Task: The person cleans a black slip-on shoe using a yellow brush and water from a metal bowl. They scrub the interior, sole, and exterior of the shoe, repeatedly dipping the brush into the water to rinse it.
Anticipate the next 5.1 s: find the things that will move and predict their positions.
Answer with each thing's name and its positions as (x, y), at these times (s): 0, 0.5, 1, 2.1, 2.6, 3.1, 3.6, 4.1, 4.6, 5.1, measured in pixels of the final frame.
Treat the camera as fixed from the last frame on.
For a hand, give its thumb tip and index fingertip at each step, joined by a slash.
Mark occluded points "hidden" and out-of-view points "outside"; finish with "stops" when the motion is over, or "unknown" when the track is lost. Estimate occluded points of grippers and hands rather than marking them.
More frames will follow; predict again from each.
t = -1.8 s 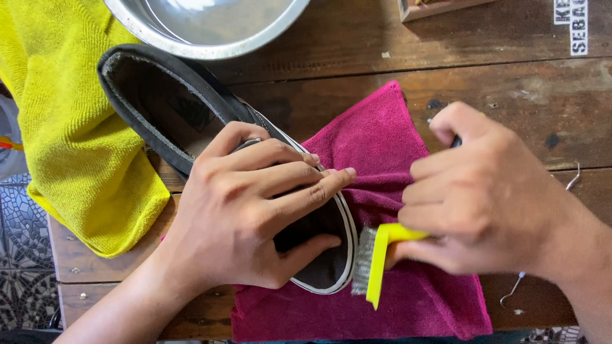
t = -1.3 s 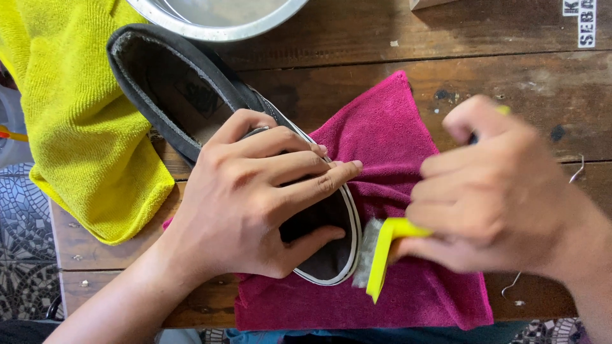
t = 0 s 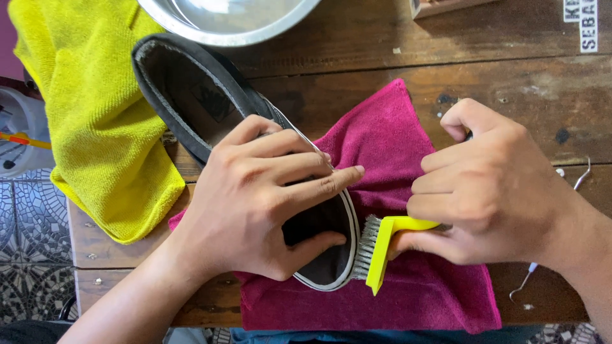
yellow scrub brush: (400, 226) (399, 225) (377, 276) (392, 227) (411, 171) (390, 239) (383, 243) (382, 244) (382, 254) (400, 158)
left hand: (350, 235)/(365, 176) (348, 237)/(364, 175) (343, 238)/(363, 174) (338, 248)/(370, 140) (340, 247)/(376, 133) (341, 248)/(375, 132) (342, 248)/(376, 136) (342, 255)/(379, 148) (333, 259)/(378, 143) (341, 258)/(359, 126)
right hand: (373, 259)/(435, 232) (371, 249)/(444, 224) (367, 280)/(425, 247) (373, 240)/(432, 213) (380, 202)/(454, 177) (372, 245)/(429, 221) (369, 253)/(420, 220) (364, 256)/(416, 227) (366, 256)/(417, 233) (370, 182)/(438, 169)

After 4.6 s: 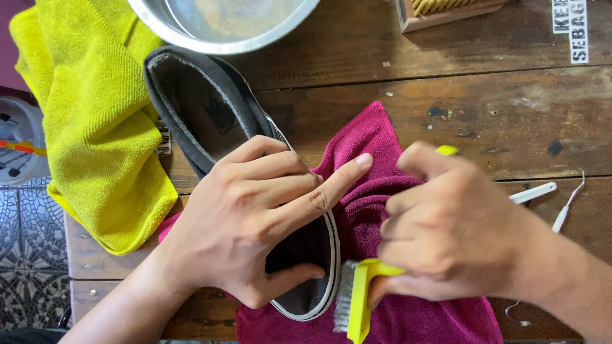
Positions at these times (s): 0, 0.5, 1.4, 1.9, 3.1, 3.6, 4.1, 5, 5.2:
black slip-on shoe: (245, 178) (246, 180) (256, 187) (251, 188) (267, 241) (300, 232) (293, 235) stops
yellow scrub brush: (375, 269) (392, 173) (430, 152) (374, 293) (402, 208) (397, 317) (379, 299) (373, 253) (356, 339)
left hand: (325, 275)/(365, 161) (333, 273)/(346, 144) (306, 192)/(245, 132) (288, 194)/(242, 220) (279, 308)/(181, 259) (310, 304)/(243, 259) (298, 303)/(232, 263) (292, 308)/(223, 259) (292, 311)/(247, 271)
right hand: (359, 271)/(410, 248) (362, 196)/(429, 184) (393, 170)/(481, 158) outside/(415, 283) (377, 259)/(452, 206) outside/(450, 299) (384, 276)/(449, 285) (378, 235)/(426, 247) (355, 296)/(413, 308)

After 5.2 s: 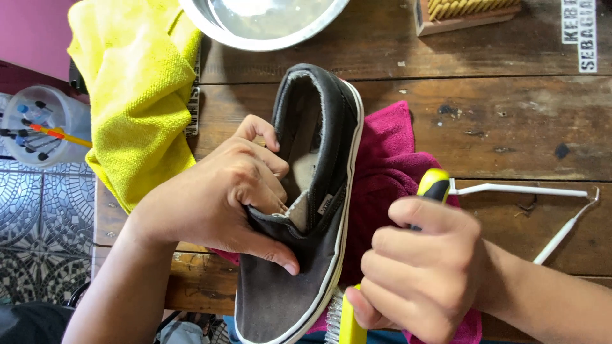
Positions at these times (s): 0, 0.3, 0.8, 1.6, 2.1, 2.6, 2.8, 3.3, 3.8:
black slip-on shoe: (301, 212) (299, 211) (303, 210) (301, 211) (298, 212) (294, 211) (295, 213) (292, 211) (252, 213)
yellow scrub brush: (356, 304) (364, 261) (378, 195) (356, 268) (370, 213) (404, 129) (369, 256) (464, 94) (404, 174)
left hand: (298, 276)/(259, 237) (298, 276)/(244, 227) (302, 275)/(256, 236) (301, 279)/(249, 231) (291, 276)/(249, 230) (275, 274)/(262, 245) (277, 274)/(265, 246) (260, 283)/(244, 242) (223, 242)/(202, 207)
right hand: (358, 263)/(411, 282) (377, 214)/(419, 231) (379, 181)/(425, 201) (365, 223)/(418, 236) (375, 179)/(423, 199) (418, 88)/(458, 135) (369, 212)/(419, 222) (501, 42)/(532, 125) (394, 183)/(443, 176)

